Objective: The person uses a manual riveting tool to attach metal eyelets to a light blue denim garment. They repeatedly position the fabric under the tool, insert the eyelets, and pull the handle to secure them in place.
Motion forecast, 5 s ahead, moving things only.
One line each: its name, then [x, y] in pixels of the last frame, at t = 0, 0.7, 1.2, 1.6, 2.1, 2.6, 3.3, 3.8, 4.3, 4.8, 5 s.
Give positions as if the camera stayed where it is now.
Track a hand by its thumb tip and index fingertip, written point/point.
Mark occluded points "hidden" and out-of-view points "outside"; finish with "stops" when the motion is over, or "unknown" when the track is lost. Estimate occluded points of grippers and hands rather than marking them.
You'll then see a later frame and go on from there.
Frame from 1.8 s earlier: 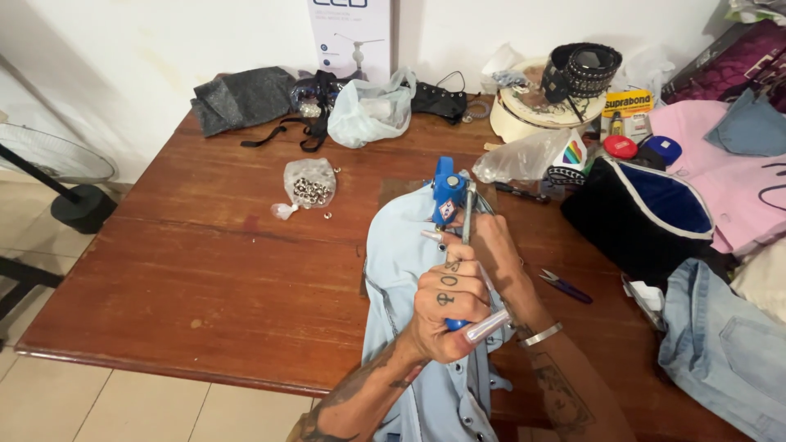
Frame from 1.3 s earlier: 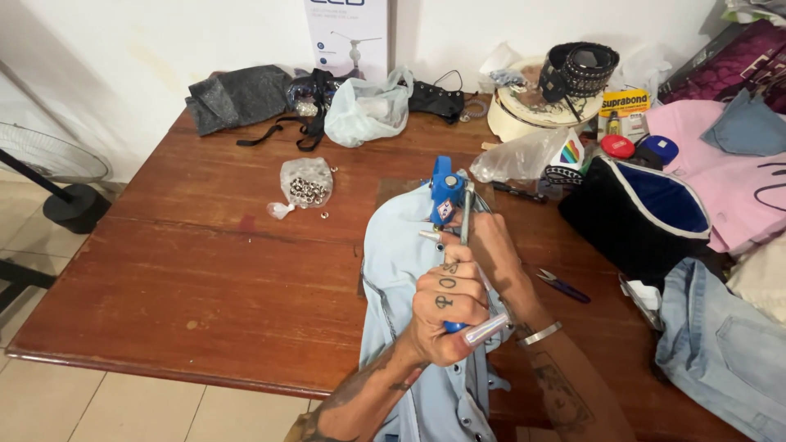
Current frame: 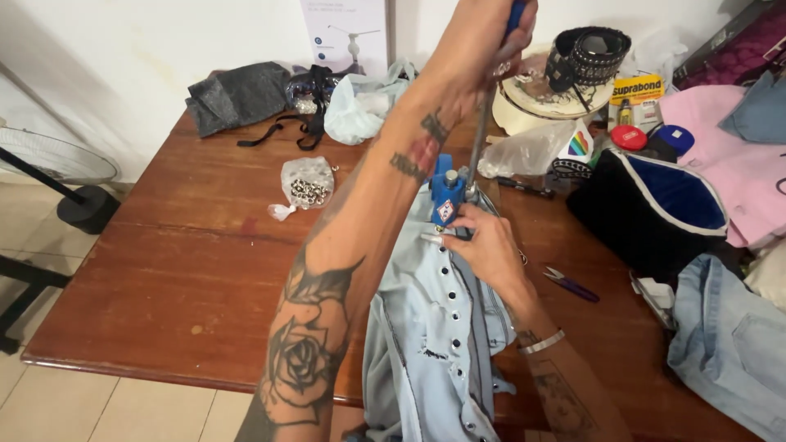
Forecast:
light blue denim garment: [427, 319] [430, 317] [433, 316] [438, 324] [440, 321] [441, 330] [426, 358] [425, 351] [433, 343] stops
small metal eyelet: [328, 219] [328, 219] [328, 219] [328, 219] [328, 219] [328, 219] [328, 219] [374, 228] [426, 239] [440, 230] [440, 231]
left hand: outside/[521, 37] [398, 88]/[406, 83] [394, 253]/[391, 266] [401, 273]/[385, 285] [397, 231]/[385, 201] [406, 277]/[398, 258] [379, 304]/[387, 296] [346, 206]/[329, 214] [431, 244]/[416, 243] [439, 230]/[419, 238] [435, 235]/[432, 232]
right hand: [437, 239]/[444, 220] [477, 244]/[485, 216] [473, 240]/[469, 254] [475, 273]/[468, 284] [487, 217]/[509, 199] [488, 262]/[497, 254] [462, 375]/[458, 367] [464, 374]/[462, 363] [497, 364]/[497, 333] [488, 373]/[485, 346] [487, 372]/[485, 347]

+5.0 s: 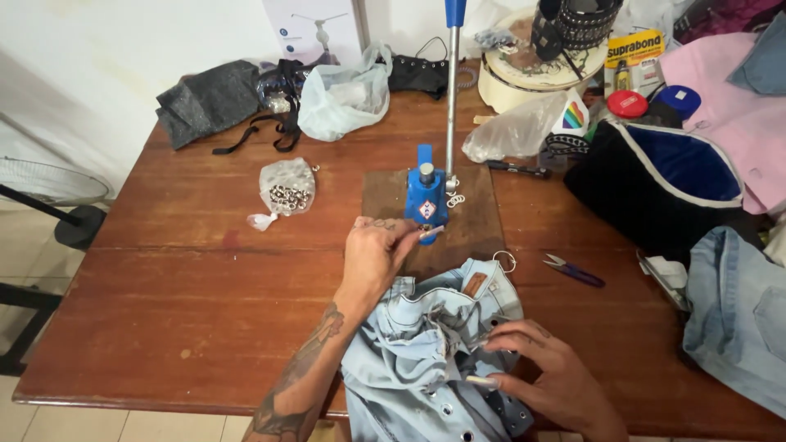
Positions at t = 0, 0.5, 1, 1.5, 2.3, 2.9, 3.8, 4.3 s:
light blue denim garment: [427, 350] [427, 350] [420, 366] [424, 349] [427, 325] [428, 303] stops
left hand: [421, 234]/[418, 231] [400, 238]/[386, 205] [384, 313]/[386, 288] [401, 310]/[395, 297] [390, 246]/[391, 246] [382, 204]/[378, 204] [395, 222]/[413, 208] [389, 224]/[408, 216]
right hand: [487, 377]/[483, 350] [499, 365]/[500, 341] [465, 268]/[459, 259] [481, 252]/[476, 249] [463, 236]/[466, 227] [441, 197]/[447, 170] [458, 232]/[457, 237] [454, 219]/[457, 225]

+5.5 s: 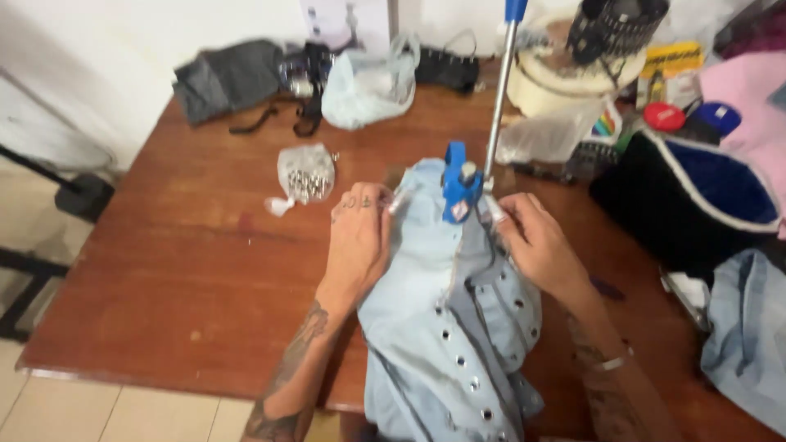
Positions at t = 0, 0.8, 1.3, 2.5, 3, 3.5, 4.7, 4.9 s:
left hand: [389, 210]/[391, 199] [422, 240]/[415, 234] [418, 192]/[407, 197] [419, 186]/[406, 186] [425, 233]/[410, 228] [429, 235]/[422, 212] [452, 240]/[448, 224] [451, 238]/[450, 221]
right hand: [500, 218]/[499, 208] [477, 212]/[477, 209] [480, 197]/[492, 169] [475, 235]/[474, 241] [473, 212]/[471, 224] [470, 215]/[475, 232] [472, 222]/[472, 238] [470, 222]/[473, 234]

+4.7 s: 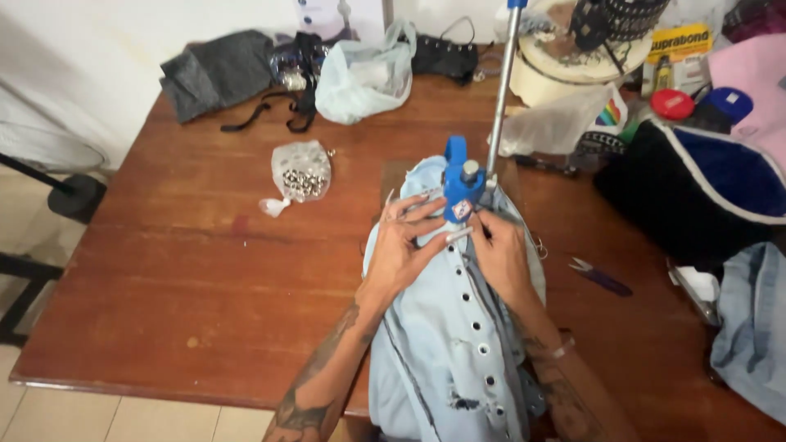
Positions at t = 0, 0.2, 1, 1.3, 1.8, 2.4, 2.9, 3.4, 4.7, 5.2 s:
clear plastic bag: [550, 125] [550, 125] [550, 125] [556, 122] [530, 121] [527, 122] [529, 117] stops
small metal washer ring: hidden hidden [490, 176] hidden hidden hidden hidden [515, 211] [476, 230] [473, 227]
right hand: [474, 218]/[474, 235] [472, 219]/[475, 231] [507, 217]/[492, 209] [489, 176]/[497, 146] [484, 167]/[482, 154] [489, 162]/[484, 150] [492, 154]/[494, 148] [542, 215]/[548, 214] [479, 240]/[481, 227] [472, 232]/[481, 218]

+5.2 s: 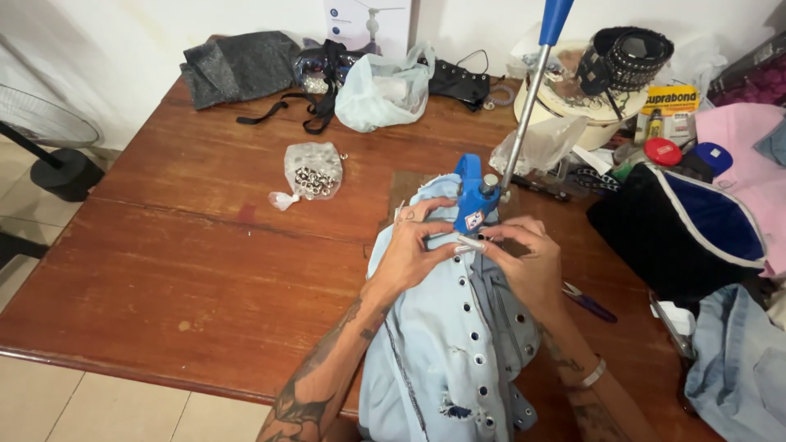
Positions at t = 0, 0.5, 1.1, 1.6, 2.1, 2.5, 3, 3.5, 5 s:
light blue denim garment: [445, 317] [444, 319] [447, 315] [447, 309] [444, 319] [444, 337] [445, 352] [431, 337] [419, 317]
blue eyelet press with lever: [479, 193] [479, 193] [479, 193] [479, 193] [489, 194] [524, 193] [522, 203] [508, 205] [500, 209]
left hand: [465, 249]/[465, 230] [466, 255]/[464, 230] [452, 262]/[459, 211] [437, 190]/[437, 164] outside/[617, 13] [617, 248]/[589, 267] [598, 304]/[583, 321] [551, 343]/[546, 343] [525, 379]/[531, 370]
right hand: [477, 243]/[486, 231] [464, 243]/[475, 234] [461, 241]/[474, 237] [461, 243]/[475, 233] [459, 241]/[469, 233] [463, 242]/[470, 232] [467, 238]/[472, 228] [470, 233]/[467, 231] [463, 239]/[464, 223]

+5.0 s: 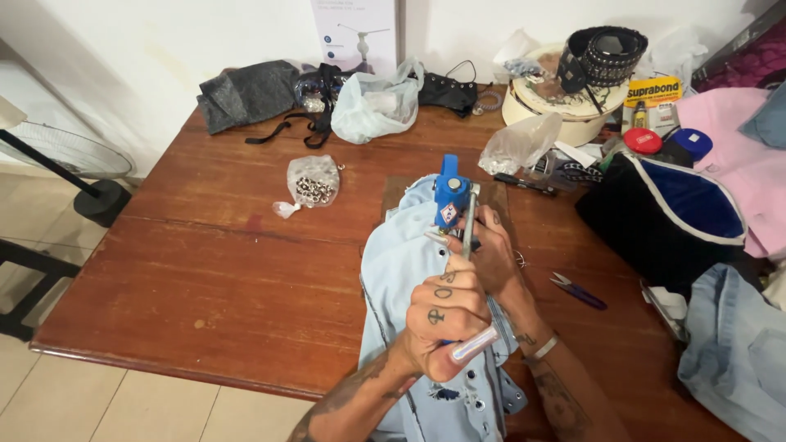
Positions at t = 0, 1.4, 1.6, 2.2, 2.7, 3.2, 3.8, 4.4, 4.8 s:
light blue denim garment: [411, 313] [430, 312] [428, 314] [435, 308] [434, 314] [433, 319] [433, 329] [435, 346] [429, 346]
left hand: [463, 340]/[485, 341] outside/[556, 0] outside/[528, 10] [409, 209]/[402, 206] [401, 187]/[403, 198] [403, 203]/[397, 192] [401, 267]/[375, 246] [399, 342]/[382, 352] [410, 249]/[414, 230]
right hand: [449, 237]/[450, 223] [443, 237]/[451, 225] [447, 244]/[456, 214] [476, 209]/[484, 206] [488, 193]/[485, 197] [485, 207]/[492, 190] [457, 336]/[470, 352] [484, 327]/[480, 325] [453, 278]/[453, 265]

